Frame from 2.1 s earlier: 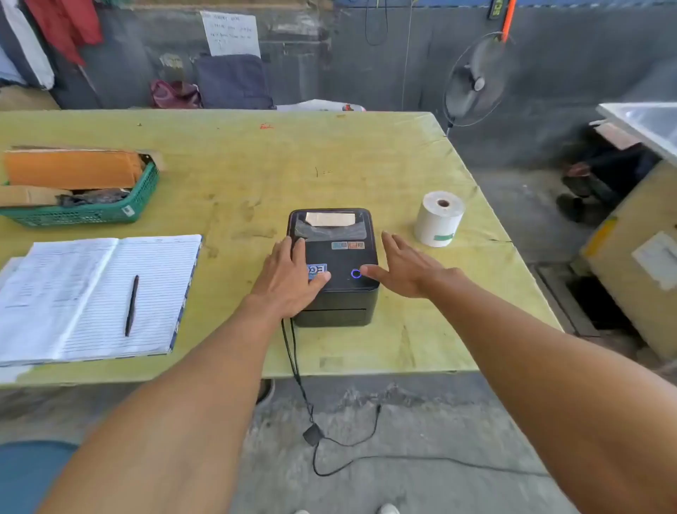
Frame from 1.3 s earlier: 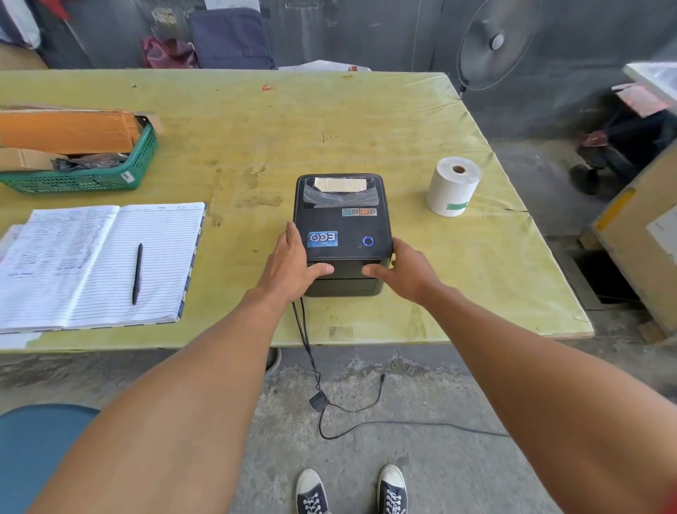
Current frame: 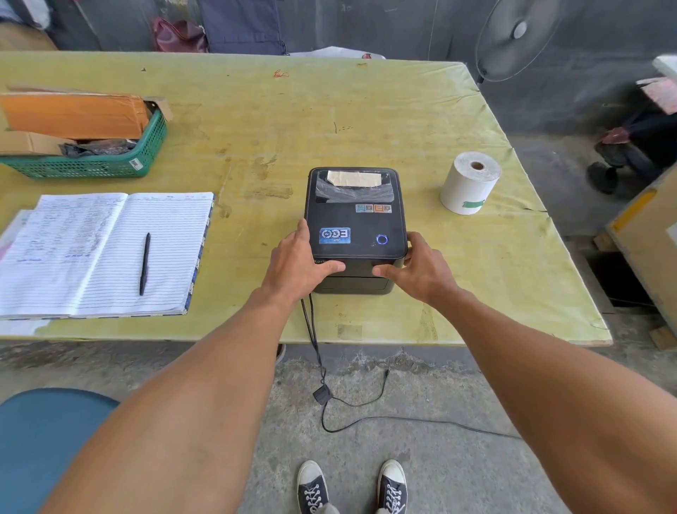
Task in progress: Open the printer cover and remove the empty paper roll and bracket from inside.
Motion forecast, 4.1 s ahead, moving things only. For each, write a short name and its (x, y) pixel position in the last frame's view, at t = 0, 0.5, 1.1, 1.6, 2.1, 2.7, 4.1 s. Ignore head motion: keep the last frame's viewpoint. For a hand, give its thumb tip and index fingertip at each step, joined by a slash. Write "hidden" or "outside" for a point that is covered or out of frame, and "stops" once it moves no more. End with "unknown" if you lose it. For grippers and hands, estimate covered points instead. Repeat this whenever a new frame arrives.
black printer cover: (355, 214) (356, 208) (358, 157) (357, 130) (356, 131) (356, 124) (356, 124)
brown cardboard core: hidden hidden (354, 208) (354, 208) (354, 208) (354, 208) (361, 187)
black bracket end plate: hidden hidden hidden hidden hidden (383, 207) (393, 181)
black bracket end plate: hidden hidden hidden hidden hidden (325, 204) (332, 178)
left hand: (345, 263)/(296, 215) (345, 248)/(301, 210) (328, 145)/(316, 154) (325, 87)/(315, 117) (327, 85)/(316, 115) (322, 206)/(310, 173) (335, 189)/(334, 182)
right hand: (373, 268)/(400, 237) (375, 253)/(402, 229) (386, 138)/(404, 159) (384, 81)/(400, 121) (382, 79)/(399, 118) (387, 209)/(406, 184) (382, 194)/(391, 192)

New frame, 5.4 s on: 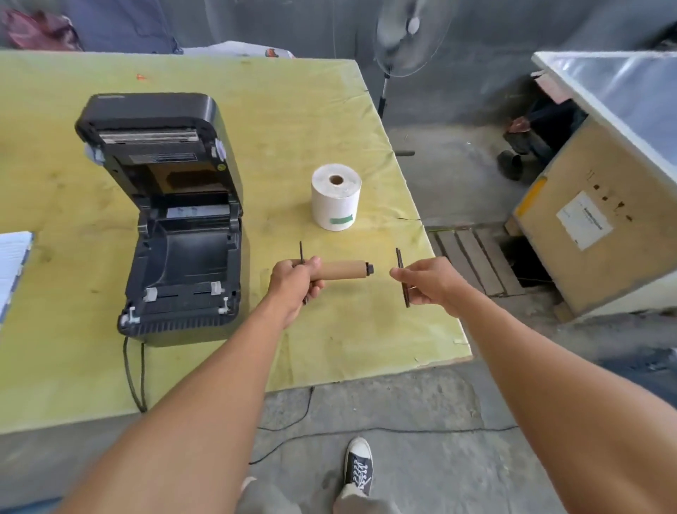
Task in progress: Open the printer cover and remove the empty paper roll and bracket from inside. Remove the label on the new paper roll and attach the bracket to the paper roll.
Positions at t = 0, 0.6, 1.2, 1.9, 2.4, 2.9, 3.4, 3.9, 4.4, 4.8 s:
brown cardboard core: (338, 270) (332, 276) (333, 266) (309, 264) (309, 263) (319, 238) (334, 299) (336, 309) (334, 309) (329, 310)
black bracket spindle: (368, 269) (362, 275) (364, 262) (364, 301) (365, 312) stops
black bracket end plate: (402, 278) (393, 299) (391, 289) stops
black bracket end plate: (303, 271) (299, 276) (299, 268) (276, 264) (275, 265) (287, 249) (292, 287) (302, 313) stops
left hand: (316, 260)/(317, 269) (312, 267)/(312, 275) (312, 258)/(311, 262) (287, 255)/(291, 259) (286, 254)/(290, 260) (301, 236)/(302, 239) (292, 286)/(294, 284) (296, 314)/(294, 310) (274, 303)/(285, 299) (279, 232)/(289, 226)
right hand: (388, 271)/(400, 283) (381, 287)/(403, 285) (372, 260)/(367, 267) (360, 263)/(361, 273) (363, 261)/(366, 261) (330, 240)/(329, 237) (327, 280)/(342, 289) (334, 297)/(348, 292) (324, 295)/(342, 300) (327, 269)/(348, 262)

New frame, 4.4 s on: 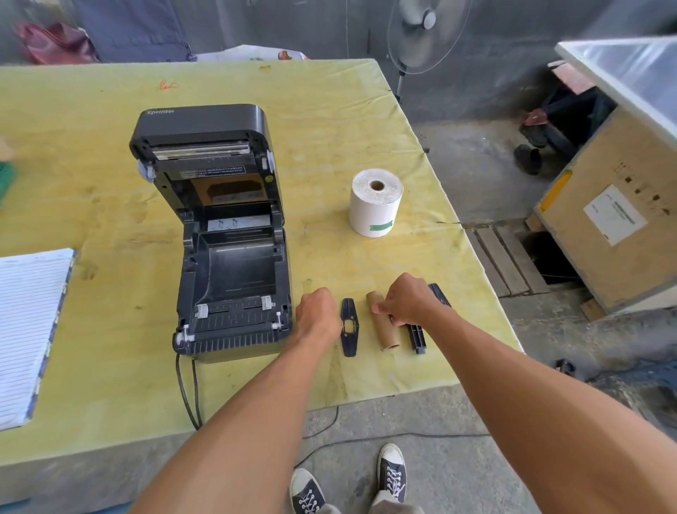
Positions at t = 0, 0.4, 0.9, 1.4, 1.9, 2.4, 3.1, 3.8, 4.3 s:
white paper roll: (374, 202) (374, 202) (381, 203) (378, 202) (368, 193) (366, 205) (370, 205) (371, 208) (370, 217)
green tape label: (381, 227) (381, 227) (382, 226) (380, 203) (379, 179) (379, 188) (383, 186) (379, 180) hidden
left hand: (321, 316)/(332, 312) (328, 245)/(336, 237) (366, 207)/(378, 178) (393, 207)/(379, 195) (367, 155)/(363, 181) (352, 176)/(357, 192) (355, 178)/(356, 193) (356, 173)/(354, 195) (358, 182)/(353, 199)
right hand: (372, 307)/(390, 311) (376, 280)/(395, 272) (384, 233)/(413, 204) (386, 218)/(388, 195) (382, 170)/(383, 167) (392, 164)/(380, 176) (400, 161)/(389, 168) (380, 193)/(376, 183) (391, 189)/(392, 197)

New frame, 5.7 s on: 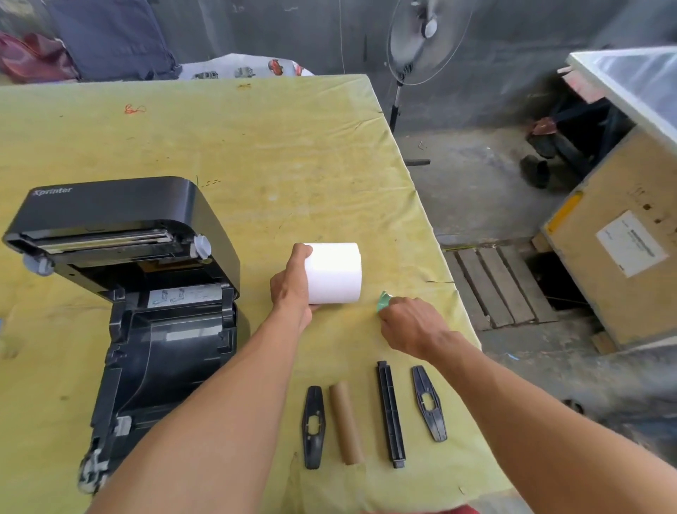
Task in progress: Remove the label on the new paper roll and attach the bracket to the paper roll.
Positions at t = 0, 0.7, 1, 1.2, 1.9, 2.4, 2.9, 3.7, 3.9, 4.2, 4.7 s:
white paper roll: (331, 273) (321, 290) (328, 317) (336, 351) (315, 361) (320, 336) (348, 301) (339, 307) (340, 308) (346, 315) (347, 337)
black bracket spindle: (390, 413) (390, 413) (390, 413) (390, 413) (390, 418) (432, 286) (445, 283) (387, 295) (386, 298) (392, 311) (389, 332)
green tape label: (383, 302) (386, 316) stops
left hand: (314, 252)/(312, 267) (300, 263)/(301, 278) (305, 289)/(306, 301) (311, 317)/(318, 337) (276, 343)/(285, 341) (283, 311)/(290, 325) (306, 267)/(314, 298) (297, 268)/(303, 300) (299, 269)/(303, 301) (309, 273)/(311, 303) (318, 306)/(317, 325)
right hand: (393, 316)/(396, 326) (338, 283)/(341, 292) (344, 310)/(345, 322) (354, 344)/(354, 351) (388, 394)/(392, 379) (445, 278)/(473, 259) (457, 275)/(500, 270) (390, 294)/(398, 293) (384, 296)/(389, 304) (383, 305)/(385, 314) (426, 348)/(424, 349)

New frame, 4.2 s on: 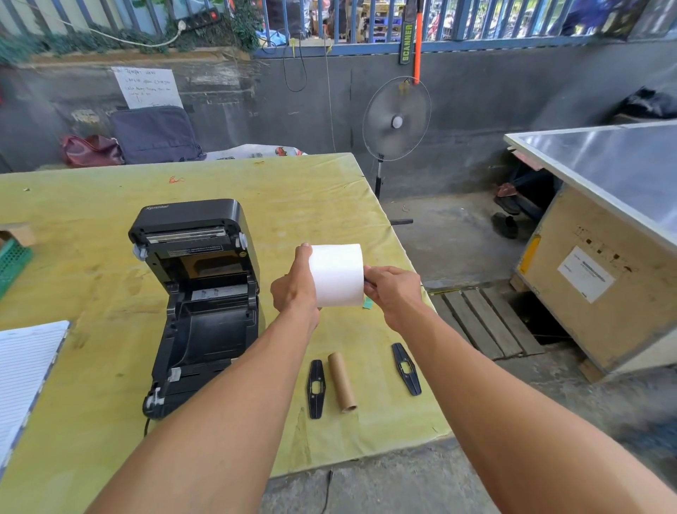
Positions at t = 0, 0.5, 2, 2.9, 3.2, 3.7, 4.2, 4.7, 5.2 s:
white paper roll: (335, 274) (337, 298) (329, 285) (329, 276) (341, 279) (362, 274) (360, 283) (357, 269) (349, 268)
black bracket spindle: (366, 276) (367, 295) (360, 282) (360, 272) (347, 274) (325, 277) (325, 287) (321, 274) (312, 271)
black bracket end plate: (406, 368) (406, 368) (367, 282) (356, 272) (370, 255) (394, 249) (388, 256) (386, 244) (379, 241)
black bracket end plate: (315, 388) (315, 388) (315, 388) (315, 388) (315, 388) (315, 388) (317, 380) (313, 279) (307, 273)
left hand: (311, 245)/(312, 270) (317, 274)/(316, 292) (310, 257)/(308, 274) (302, 255)/(307, 274) (317, 253)/(317, 272) (303, 362)/(299, 355) (317, 388)/(308, 379) (312, 278)/(321, 293) (300, 273)/(305, 267)
right hand: (359, 272)/(361, 277) (395, 311)/(394, 315) (364, 286)/(361, 273) (347, 247)/(349, 267) (348, 251)/(364, 271) (373, 251)/(380, 267) (369, 260)/(376, 275) (368, 245)/(377, 264) (359, 243)/(371, 261)

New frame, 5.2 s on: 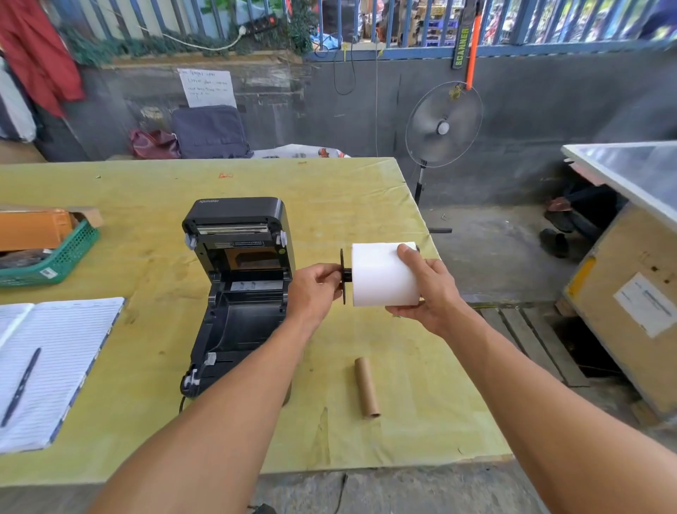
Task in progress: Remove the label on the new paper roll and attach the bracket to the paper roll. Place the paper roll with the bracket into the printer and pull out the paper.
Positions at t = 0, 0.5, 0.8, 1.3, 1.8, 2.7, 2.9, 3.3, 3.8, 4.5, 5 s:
white paper roll: (385, 274) (381, 273) (377, 268) (362, 276) (341, 281) (233, 288) (237, 295) (238, 303) (240, 307) (243, 312) (244, 314)
black bracket end plate: (418, 250) (416, 248) (407, 251) (392, 256) (371, 259) hidden hidden hidden hidden hidden hidden
black bracket end plate: (343, 276) (347, 270) (343, 263) (329, 258) (308, 264) hidden hidden hidden hidden hidden hidden
left hand: (335, 275)/(341, 269) (345, 265)/(352, 260) (343, 255)/(359, 257) (331, 262)/(346, 270) (308, 267)/(320, 273) (201, 271)/(215, 292) (207, 277)/(216, 295) (215, 288)/(220, 310) (216, 292)/(195, 318) (217, 295)/(213, 319) (220, 301)/(212, 279)
right hand: (398, 251)/(407, 270) (395, 249)/(404, 268) (400, 242)/(399, 263) (389, 268)/(389, 268) (366, 271)/(366, 274) (252, 277)/(259, 285) (252, 288)/(267, 293) (246, 289)/(277, 297) (258, 301)/(265, 307) (258, 299)/(277, 301) (252, 310)/(293, 282)

